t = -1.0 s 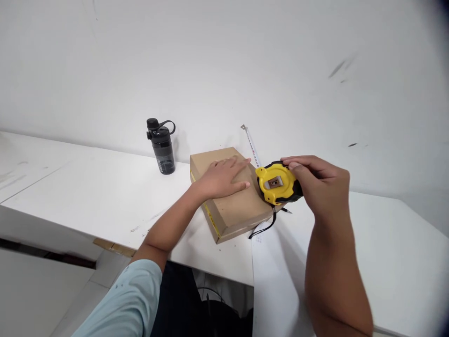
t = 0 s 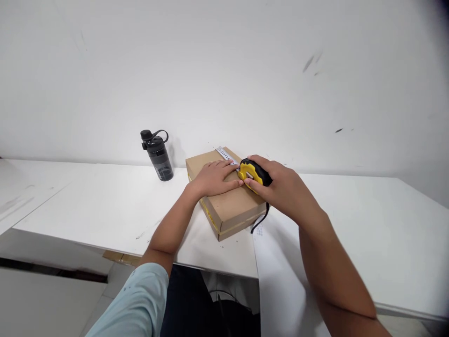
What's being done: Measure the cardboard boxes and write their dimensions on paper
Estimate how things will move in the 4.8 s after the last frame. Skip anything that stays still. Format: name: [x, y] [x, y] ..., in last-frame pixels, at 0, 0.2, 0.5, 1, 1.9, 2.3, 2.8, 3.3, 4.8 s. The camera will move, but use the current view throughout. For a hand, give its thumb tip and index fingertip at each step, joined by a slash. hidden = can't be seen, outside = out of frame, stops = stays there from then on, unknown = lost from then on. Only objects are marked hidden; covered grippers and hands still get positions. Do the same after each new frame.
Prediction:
yellow and black tape measure: [253, 173] [259, 175] [274, 186] [305, 221] [308, 223] [308, 227] [304, 226] [300, 222] [310, 215]
left hand: [245, 180]/[239, 167] [246, 179]/[243, 167] [243, 176]/[244, 167] [242, 173]/[245, 167] stops
right hand: [246, 178]/[244, 161] [252, 182]/[250, 163] [266, 196]/[270, 170] [294, 235]/[305, 201] [298, 235]/[312, 203] [296, 239]/[312, 210] [296, 239]/[305, 209] [292, 235]/[294, 203] [299, 225]/[304, 193]

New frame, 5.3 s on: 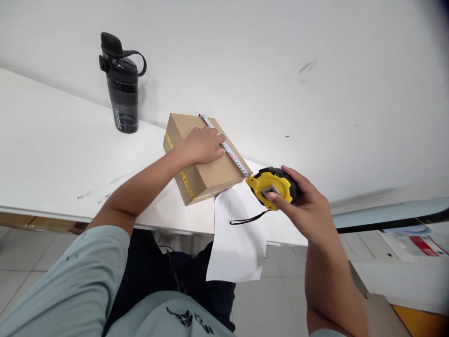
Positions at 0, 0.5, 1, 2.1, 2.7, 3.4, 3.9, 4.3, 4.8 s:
yellow and black tape measure: [272, 188] [255, 172] [248, 164] [245, 156] stops
red and black pen: hidden hidden hidden [284, 168] [246, 204] stops
left hand: [224, 150]/[224, 144] [228, 164]/[238, 167] [237, 168]/[227, 159] [235, 158]/[224, 151] [234, 158]/[227, 152] stops
right hand: [266, 193]/[277, 168] [261, 166]/[271, 151] [271, 154]/[248, 154] [276, 181]/[271, 183] [224, 201]/[229, 205] [225, 199]/[227, 203] stops

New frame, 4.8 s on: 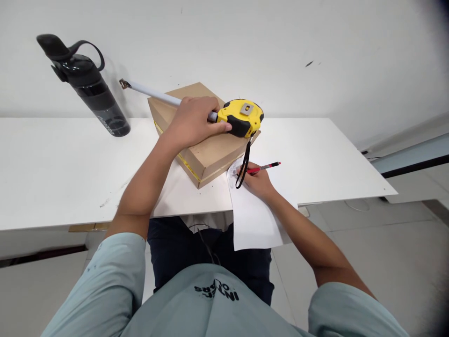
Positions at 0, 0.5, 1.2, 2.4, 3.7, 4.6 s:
left hand: [229, 127]/[219, 122] [228, 126]/[218, 122] [214, 121]/[224, 119] [217, 118]/[226, 121] stops
right hand: [235, 171]/[240, 175] [234, 172]/[241, 176] [237, 175]/[243, 177] [236, 173]/[243, 175] [239, 171]/[242, 174] [245, 162]/[248, 158]

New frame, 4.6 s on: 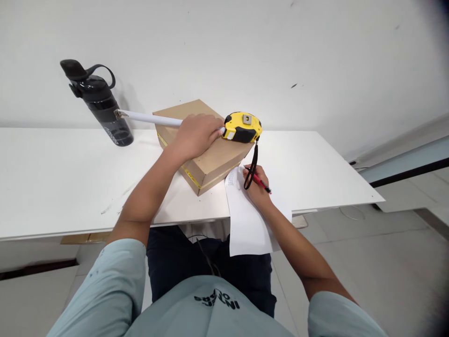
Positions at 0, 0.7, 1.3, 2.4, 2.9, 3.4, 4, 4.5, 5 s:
yellow and black tape measure: [242, 127] [239, 129] [239, 130] hidden hidden hidden [290, 78] [283, 82] [268, 92]
red and black pen: [258, 182] [253, 164] stops
left hand: [219, 130]/[220, 135] [217, 129]/[218, 133] [212, 128]/[215, 135] [234, 129]/[234, 102] [218, 130]/[225, 117] [226, 133]/[226, 113] [228, 135]/[227, 114] [228, 136]/[226, 116] [227, 135]/[227, 122]
right hand: [243, 170]/[245, 167] [261, 161]/[271, 151] [255, 136]/[256, 124] unknown

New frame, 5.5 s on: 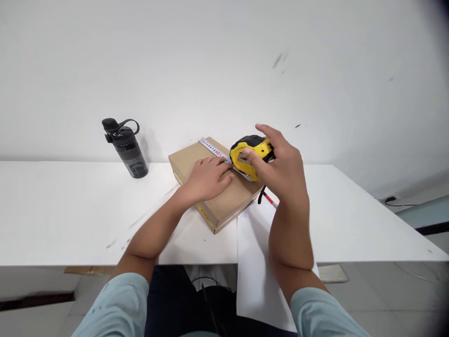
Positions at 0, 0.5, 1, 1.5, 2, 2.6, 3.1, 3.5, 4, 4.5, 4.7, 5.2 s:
yellow and black tape measure: [250, 157] [251, 158] [250, 158] [249, 153] [250, 153] [262, 173] [278, 193] [282, 202] [285, 212] [298, 231] [291, 222] [290, 219]
left hand: [233, 174]/[233, 169] [229, 173]/[229, 163] [229, 172]/[230, 163] [228, 172]/[229, 163] [226, 169]/[223, 167] [222, 169]/[221, 170] [223, 171]/[223, 172] [231, 176]/[234, 169] [234, 178]/[236, 171] [235, 178]/[237, 173] [234, 178]/[236, 175] [233, 177]/[235, 178]
right hand: [245, 150]/[253, 128] [245, 150]/[253, 131] [245, 149]/[248, 140] [247, 145]/[249, 132] [246, 146]/[263, 126] [261, 181]/[307, 153] [266, 203]/[321, 183] [272, 215]/[311, 192] [272, 226]/[311, 206] [285, 243]/[335, 228] [278, 235]/[321, 219] [276, 232]/[319, 216]

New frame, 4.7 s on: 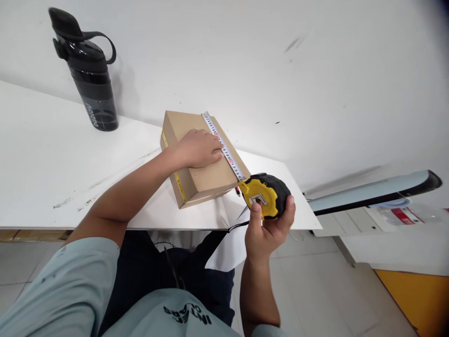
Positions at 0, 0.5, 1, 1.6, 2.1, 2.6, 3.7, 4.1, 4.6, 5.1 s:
yellow and black tape measure: [265, 197] [265, 195] [262, 190] [261, 179] [250, 181] [248, 183] [248, 186] [247, 188] [243, 185] [251, 202]
white sheet of paper: [232, 245] [232, 245] [232, 245] [232, 245] [232, 245] [232, 245] [247, 190] [275, 184] [275, 184] hidden
left hand: [222, 153]/[221, 152] [221, 153]/[220, 155] [241, 171]/[247, 156] [248, 178]/[261, 154] [260, 183]/[261, 160] [256, 187]/[251, 171] [258, 194]/[250, 176] [266, 188]/[251, 175] [263, 179]/[252, 172] [193, 123]/[193, 121]
right hand: [252, 206]/[288, 196] [251, 204]/[287, 193] [249, 199]/[278, 186] [250, 189]/[281, 172] [224, 187]/[251, 166] [249, 212]/[296, 200] [238, 159]/[241, 157] [259, 165]/[254, 154] [221, 192]/[271, 182] [231, 208]/[281, 201]

